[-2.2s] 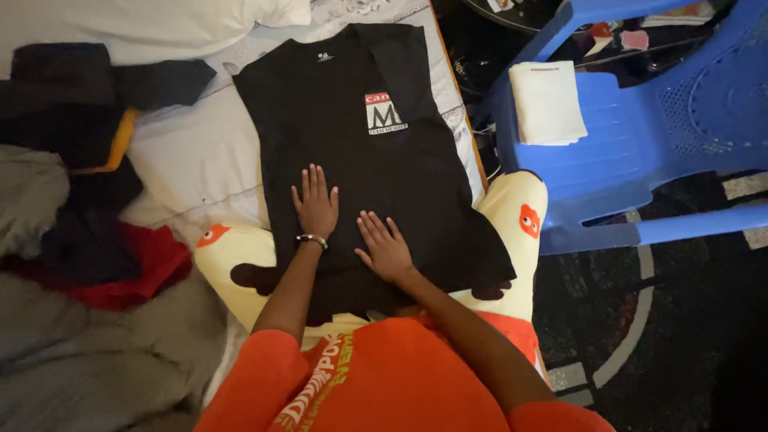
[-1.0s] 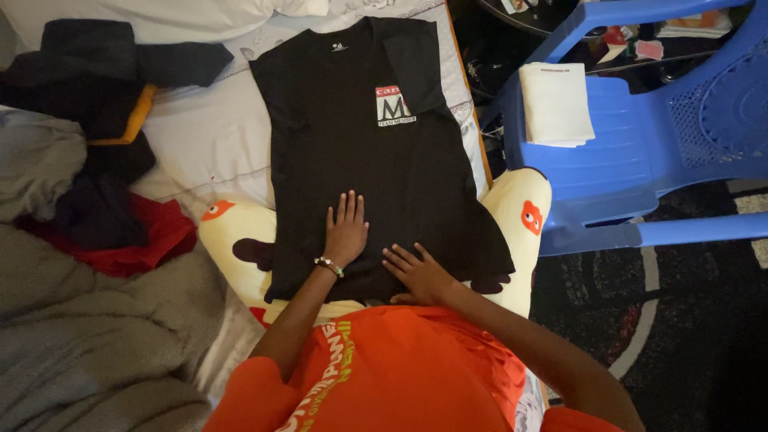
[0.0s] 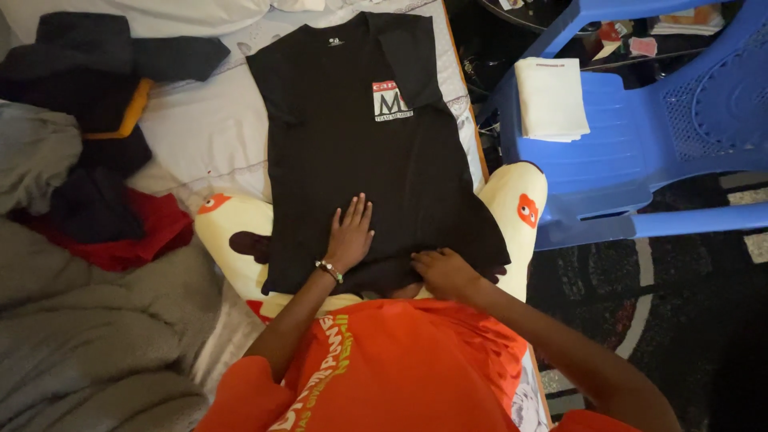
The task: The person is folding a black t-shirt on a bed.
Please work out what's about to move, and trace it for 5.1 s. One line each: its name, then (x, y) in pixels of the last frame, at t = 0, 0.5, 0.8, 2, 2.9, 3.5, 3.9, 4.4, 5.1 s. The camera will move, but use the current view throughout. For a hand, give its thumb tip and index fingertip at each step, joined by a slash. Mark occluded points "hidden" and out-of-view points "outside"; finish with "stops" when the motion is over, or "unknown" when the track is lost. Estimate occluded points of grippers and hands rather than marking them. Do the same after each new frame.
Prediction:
left hand: (371, 232)/(368, 203) (388, 252)/(386, 224) (390, 255)/(388, 226) (392, 252)/(387, 225) (465, 234)/(463, 206) (463, 224)/(463, 214) (461, 220)/(457, 212) (454, 228)/(447, 216) (376, 260)/(387, 242)
right hand: (426, 284)/(414, 263) (456, 262)/(448, 250) (477, 258)/(465, 244) (515, 216)/(509, 212) (481, 219)/(477, 211) (472, 220)/(472, 210) (469, 219)/(469, 206) (474, 216)/(471, 208) (505, 189)/(505, 180)

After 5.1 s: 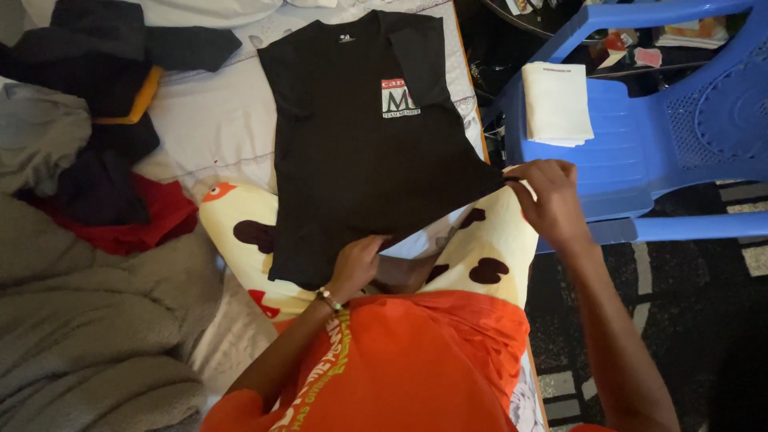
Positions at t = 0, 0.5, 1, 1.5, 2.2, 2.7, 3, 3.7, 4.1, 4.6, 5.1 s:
black t-shirt with chest logo: (370, 146) (373, 147) (374, 147) (378, 147) (373, 154) (373, 153) (368, 138) (350, 90) (352, 104) (356, 111) (349, 99)
left hand: (375, 254)/(387, 236) (330, 268)/(341, 247) (296, 269)/(301, 241) (249, 252)/(254, 231) (204, 266)/(206, 248) (198, 255)/(205, 237) (196, 219)/(200, 195) (218, 115)/(218, 105) (236, 100)/(235, 92) (245, 94)/(243, 85) (322, 102)/(315, 80)
right hand: (509, 185)/(509, 176) (541, 171)/(544, 163) (561, 168)/(564, 163) (578, 172)/(581, 170) (599, 205)/(601, 198) (606, 211)/(609, 203) (595, 176)/(599, 171) (516, 67)/(520, 62) (485, 53)/(489, 51) (470, 46)/(473, 43) (385, 96)/(387, 75)

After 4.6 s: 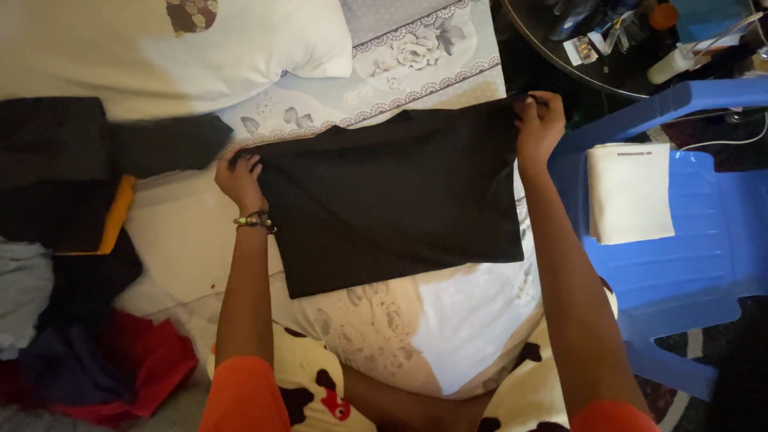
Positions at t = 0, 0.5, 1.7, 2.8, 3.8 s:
black t-shirt with chest logo: (390, 196) (383, 190) (383, 190) (404, 191) (407, 187)
left hand: (246, 157)/(242, 147) (344, 175)/(333, 149) (355, 178)/(342, 151) (309, 243)/(298, 251) (303, 242)/(293, 244)
right hand: (528, 99)/(532, 95) (421, 165)/(423, 142) (434, 179)/(453, 150) (527, 244)/(535, 240) (524, 240)/(531, 237)

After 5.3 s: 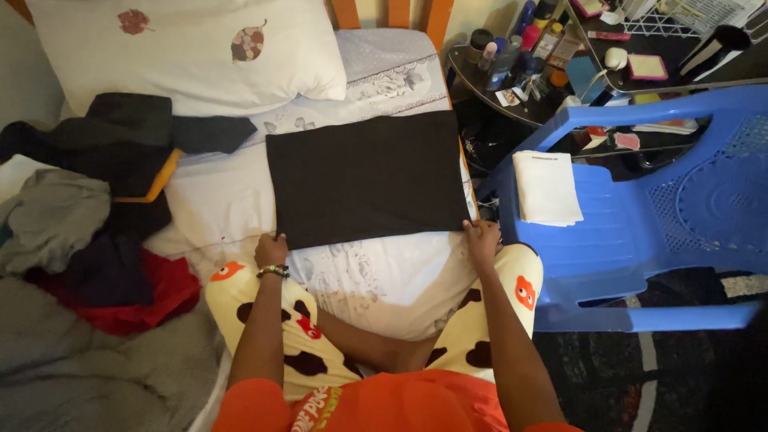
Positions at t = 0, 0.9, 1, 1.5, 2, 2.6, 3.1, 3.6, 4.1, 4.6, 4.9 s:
left hand: (284, 234)/(274, 241) (273, 241)/(263, 238) (273, 240)/(263, 236) (318, 210)/(310, 195) (348, 206)/(335, 187) (348, 205)/(336, 184) (348, 206)/(336, 185) (346, 209)/(334, 188) (332, 226)/(315, 206) (323, 225)/(293, 212) (314, 223)/(283, 216)
right hand: (464, 223)/(472, 223) (465, 225)/(474, 228) (465, 225)/(473, 228) (420, 207)/(432, 190) (379, 200)/(394, 178) (387, 179)/(404, 158) (409, 162)/(424, 143) (450, 204)/(467, 197) (458, 216)/(467, 220) (457, 222)/(467, 228) (459, 223)/(468, 229)

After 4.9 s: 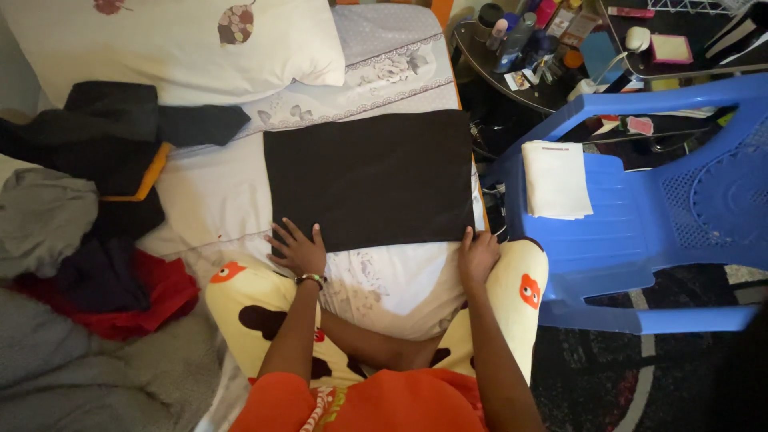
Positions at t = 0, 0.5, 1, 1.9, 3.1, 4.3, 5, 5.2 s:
black t-shirt with chest logo: (370, 181) (370, 181) (369, 181) (369, 181) (363, 179) (362, 176) (399, 167) (398, 173)
left hand: (316, 226)/(283, 218) (317, 227)/(284, 219) (316, 226)/(284, 219) (316, 226)/(284, 218) (451, 213)/(467, 203) (475, 192)/(481, 188) (487, 75)/(489, 61) (420, 25)/(420, 13)
right hand: (468, 228)/(478, 235) (471, 237)/(478, 233) (466, 234)/(476, 232) (469, 230)/(478, 232) (457, 215)/(461, 211) (372, 225)/(373, 224) (368, 243)/(371, 249) (420, 250)/(423, 254)

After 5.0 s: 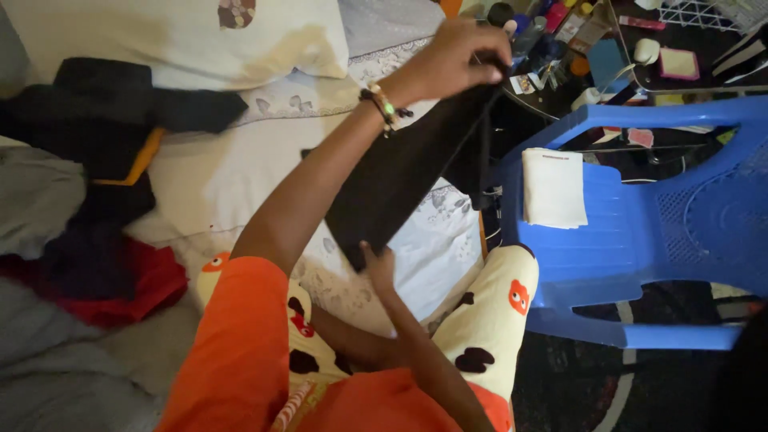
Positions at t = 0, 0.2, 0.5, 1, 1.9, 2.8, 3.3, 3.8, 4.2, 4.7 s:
black t-shirt with chest logo: (402, 168) (401, 174) (396, 155) (352, 154) (359, 162) (368, 204) (362, 204) (346, 200) stops
left hand: (499, 81)/(502, 66) (434, 24)/(434, 12) outside (200, 26)/(201, 15) (243, 208)/(251, 203) (254, 249)/(259, 249) (263, 237)/(261, 236) (264, 183)/(261, 180) (268, 175)/(254, 175) (263, 173)/(257, 174)
right hand: (365, 242)/(368, 247) (416, 252)/(419, 256) (495, 243)/(498, 234) (529, 171)/(526, 159) (466, 202)/(458, 196) (466, 263)/(454, 251) (464, 268)/(455, 262) (445, 201)/(444, 195) (369, 175)/(368, 170) (287, 158)/(285, 148)

